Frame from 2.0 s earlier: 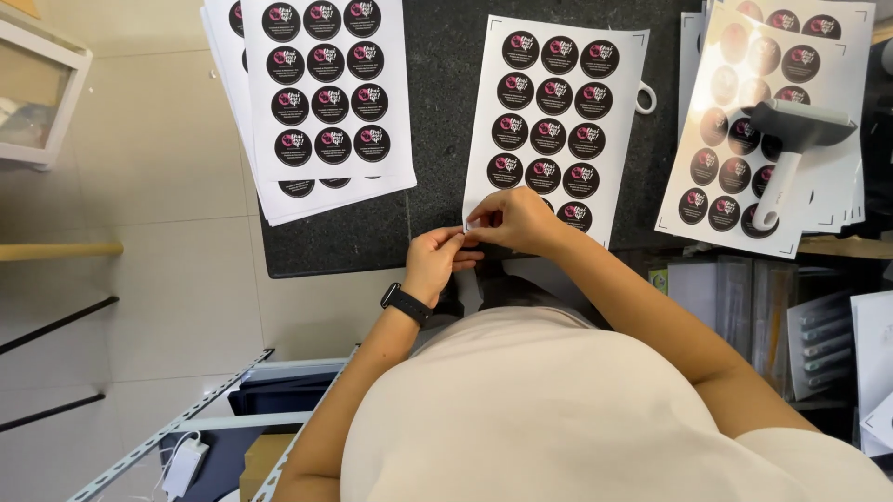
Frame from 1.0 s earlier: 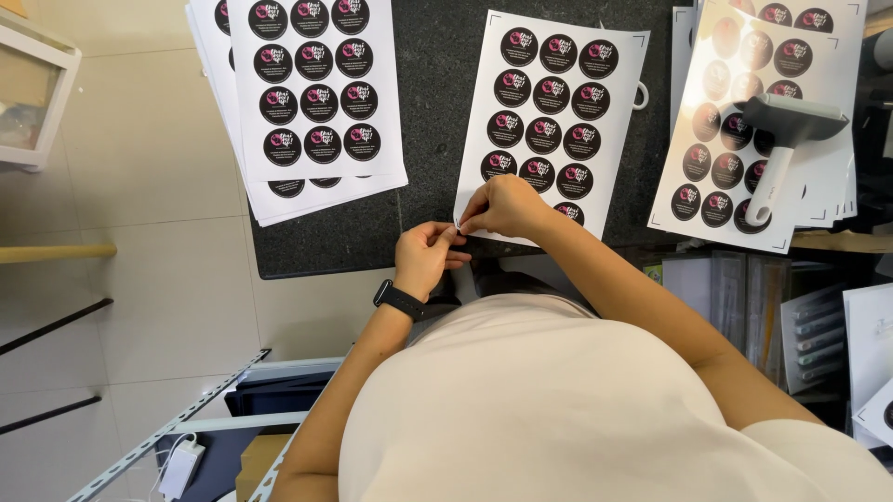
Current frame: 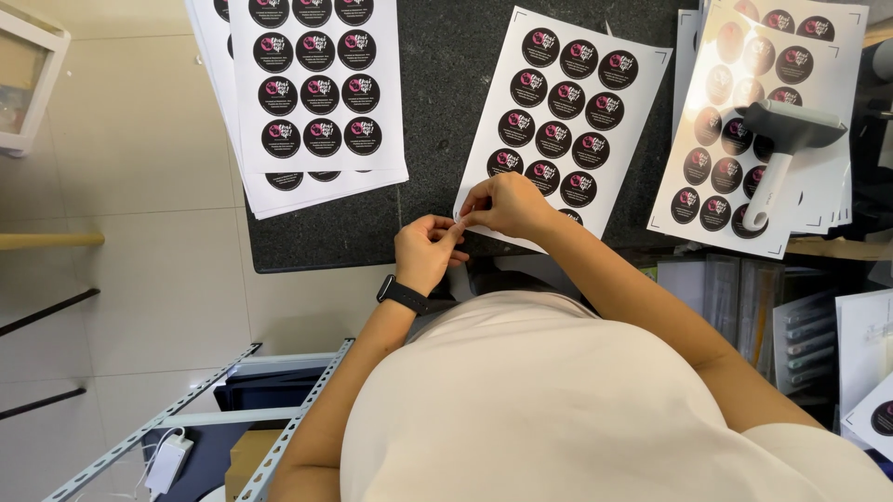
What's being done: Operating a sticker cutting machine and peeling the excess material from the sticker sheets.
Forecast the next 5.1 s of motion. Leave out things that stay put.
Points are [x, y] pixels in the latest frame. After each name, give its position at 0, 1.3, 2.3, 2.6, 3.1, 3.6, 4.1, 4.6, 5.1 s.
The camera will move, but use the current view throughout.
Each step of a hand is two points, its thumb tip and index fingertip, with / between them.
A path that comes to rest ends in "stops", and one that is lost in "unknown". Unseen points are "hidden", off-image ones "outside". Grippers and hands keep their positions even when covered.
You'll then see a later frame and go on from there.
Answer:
sheet of round black stickers: [560, 132] [549, 139] [538, 147] [537, 164] [484, 134] [476, 158] [447, 169] [405, 162] [312, 40]
white excess sticker film with round holes: hidden [506, 191] [532, 170] [542, 175] [556, 142] [613, 139] [653, 131] [724, 81] [652, 118]
left hand: [462, 225]/[457, 227] [429, 218]/[434, 224] [446, 203]/[396, 191] [484, 215]/[475, 194] [443, 209]/[425, 159] [388, 215]/[383, 155] [351, 226]/[345, 163] [307, 233]/[290, 162] [368, 189]/[331, 162]
right hand: [466, 222]/[466, 214] [542, 181]/[541, 170] [528, 199]/[533, 167] [550, 182]/[530, 170] [604, 180]/[611, 119] [711, 147]/[724, 54] [777, 114]/[766, 98] outside unknown

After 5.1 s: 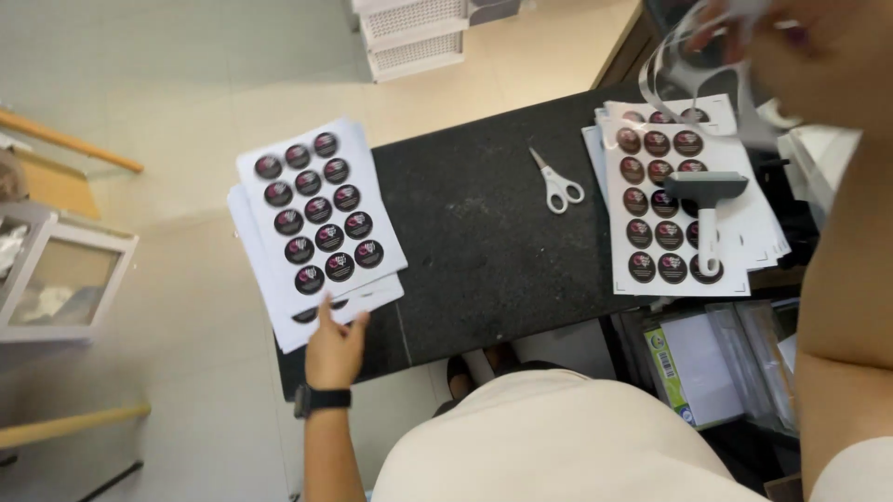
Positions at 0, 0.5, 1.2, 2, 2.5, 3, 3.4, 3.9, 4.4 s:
white excess sticker film with round holes: [567, 207] [497, 256] [501, 241] [540, 251] [504, 228] [508, 231] [506, 155] [496, 127] [471, 175]
left hand: [365, 305]/[335, 290] [454, 221]/[530, 205] [480, 228]/[515, 227] [476, 253]/[476, 254] [487, 255]/[456, 222] [477, 259]/[504, 250] [469, 208]/[477, 192] [463, 195]/[473, 166] [489, 229]/[480, 193]

